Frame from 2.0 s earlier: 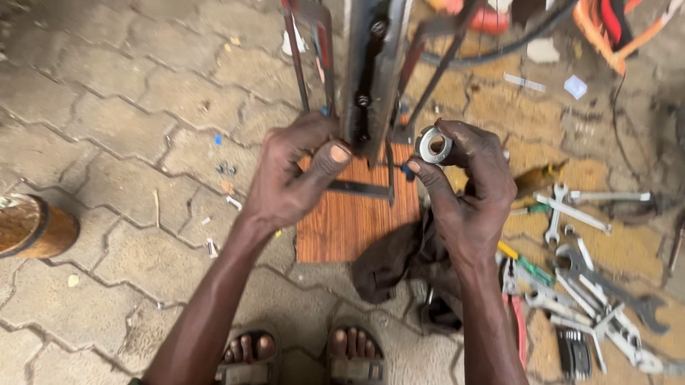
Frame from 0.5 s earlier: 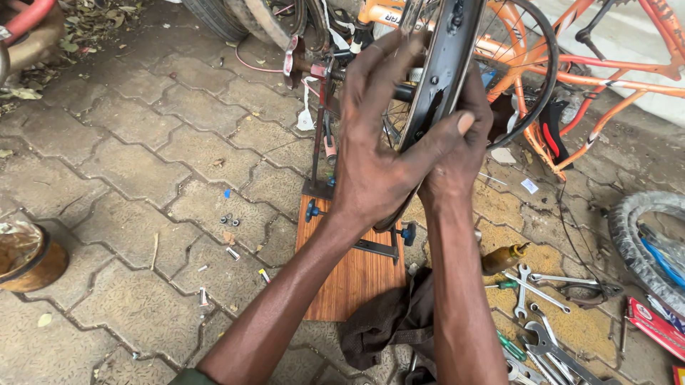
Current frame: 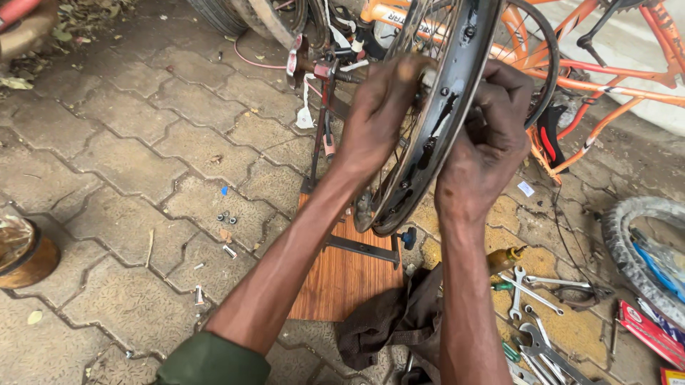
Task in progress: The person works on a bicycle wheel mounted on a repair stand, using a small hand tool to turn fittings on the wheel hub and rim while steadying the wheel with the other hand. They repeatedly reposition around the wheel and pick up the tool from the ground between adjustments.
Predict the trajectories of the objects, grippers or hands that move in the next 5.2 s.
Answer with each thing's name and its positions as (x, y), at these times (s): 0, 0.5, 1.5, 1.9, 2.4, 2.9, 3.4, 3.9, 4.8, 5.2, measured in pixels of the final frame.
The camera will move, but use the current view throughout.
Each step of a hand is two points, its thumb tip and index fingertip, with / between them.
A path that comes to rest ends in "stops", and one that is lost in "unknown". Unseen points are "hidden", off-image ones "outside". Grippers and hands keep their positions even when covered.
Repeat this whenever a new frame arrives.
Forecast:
black bicycle wheel without tire: (433, 102) (438, 100) (448, 92) (443, 97) (445, 92) (438, 100) (435, 100) (437, 97) stops
round silver spoke wrench: (430, 79) (428, 84) (483, 108) (468, 102) (450, 95) (430, 88) (430, 78) (430, 68) (468, 117) hidden
left hand: (413, 71)/(430, 81) (391, 47)/(438, 70) (450, 141)/(423, 66) (430, 105)/(424, 64) (436, 120)/(426, 58) (405, 87)/(434, 79) (422, 67)/(436, 110) (413, 188)/(386, 118) (457, 162)/(417, 77) (456, 153)/(421, 66)
right hand: (440, 97)/(448, 80) (422, 76)/(457, 57) (483, 113)/(495, 94) (450, 106)/(458, 83) (446, 100)/(447, 75) (438, 101)/(449, 82) (429, 115)/(440, 74) (456, 92)/(466, 88) (481, 122)/(486, 104) (451, 105)/(444, 89)

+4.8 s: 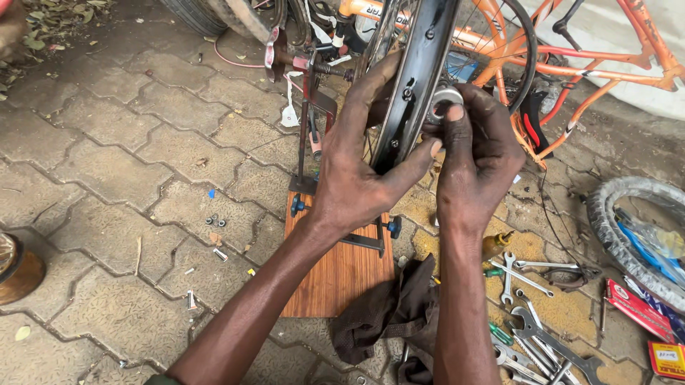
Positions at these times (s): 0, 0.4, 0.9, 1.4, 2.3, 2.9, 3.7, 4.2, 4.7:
black bicycle wheel without tire: (412, 86) (414, 83) (415, 84) (416, 91) (403, 107) (411, 95) (413, 91) (411, 90) (418, 80)
round silver spoke wrench: (444, 105) hidden hidden hidden (394, 70) hidden hidden hidden (481, 69)
left hand: (434, 150)/(389, 66) (434, 141)/(392, 55) (437, 133)/(396, 45) (447, 133)/(396, 43) (358, 58)/(408, 65) (388, 51)/(425, 46) (394, 38)/(415, 67) (398, 136)/(393, 122) (414, 101)/(400, 62)
right hand: (457, 109)/(461, 91) (426, 94)/(418, 78) (420, 95)/(435, 51) (422, 97)/(426, 69) (366, 84)/(418, 30) (393, 78)/(396, 34) (407, 76)/(417, 74) (413, 48)/(438, 47) (456, 83)/(504, 61)

